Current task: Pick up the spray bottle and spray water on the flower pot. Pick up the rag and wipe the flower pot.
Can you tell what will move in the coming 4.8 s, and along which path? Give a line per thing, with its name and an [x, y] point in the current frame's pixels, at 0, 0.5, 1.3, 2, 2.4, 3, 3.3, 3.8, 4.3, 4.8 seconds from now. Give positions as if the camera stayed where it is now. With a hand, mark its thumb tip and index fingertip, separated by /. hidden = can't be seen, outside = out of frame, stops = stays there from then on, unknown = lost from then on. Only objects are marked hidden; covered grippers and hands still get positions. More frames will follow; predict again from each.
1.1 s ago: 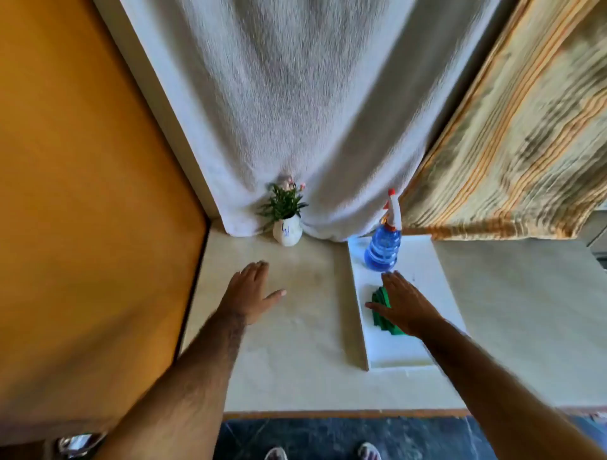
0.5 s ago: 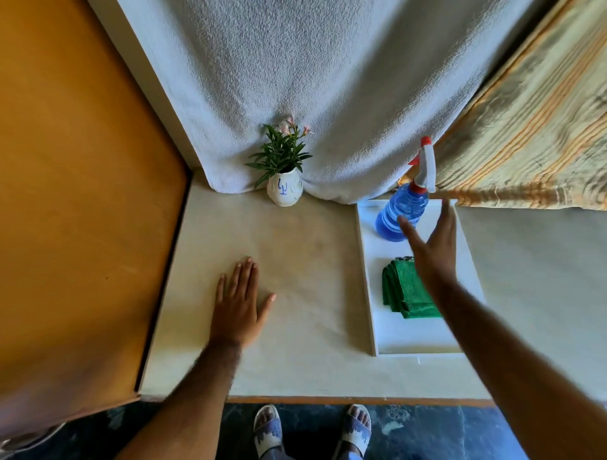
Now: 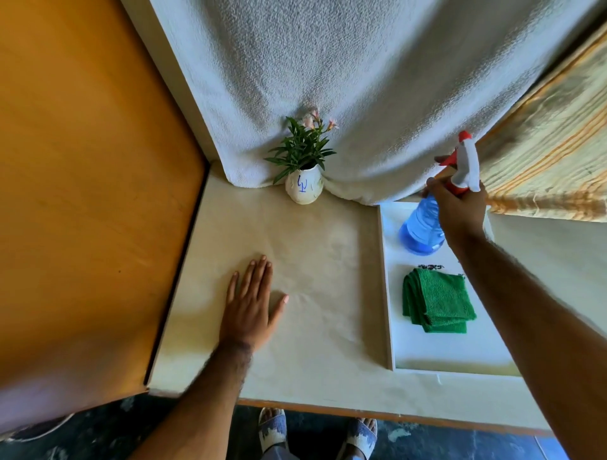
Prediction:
blue spray bottle: [432, 216] [335, 269] [343, 254] [425, 209] [432, 207] stops
folded green rag: [437, 300] [437, 300] [437, 300] [437, 300] [437, 300] [428, 296] [362, 267] [284, 198] [285, 212] [287, 204]
right hand: [431, 186]/[434, 175] [305, 225]/[310, 224] [325, 209]/[325, 208] [425, 174]/[434, 166] [410, 206]/[443, 184] [449, 324]/[437, 278] [378, 279]/[366, 250] [296, 203]/[283, 195] [293, 217]/[281, 211] [293, 212]/[283, 206]

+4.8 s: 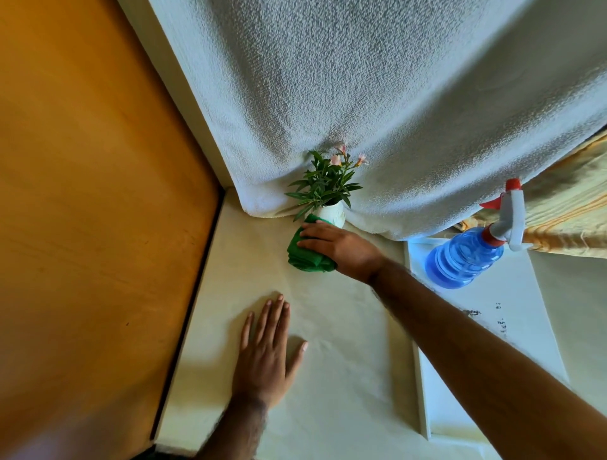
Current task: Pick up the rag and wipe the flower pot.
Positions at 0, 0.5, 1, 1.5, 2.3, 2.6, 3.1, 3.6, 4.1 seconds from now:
folded green rag: [310, 247] [313, 252] [321, 250] [331, 245] [316, 263] [316, 258] [316, 258] [304, 279] [462, 344]
right hand: [316, 252]/[303, 243] [320, 256]/[305, 247] [323, 253]/[311, 244] [334, 249]/[326, 235] [326, 268]/[308, 254] [320, 261]/[308, 252] [323, 261]/[308, 252] [326, 272]/[305, 252] [470, 354]/[464, 314]

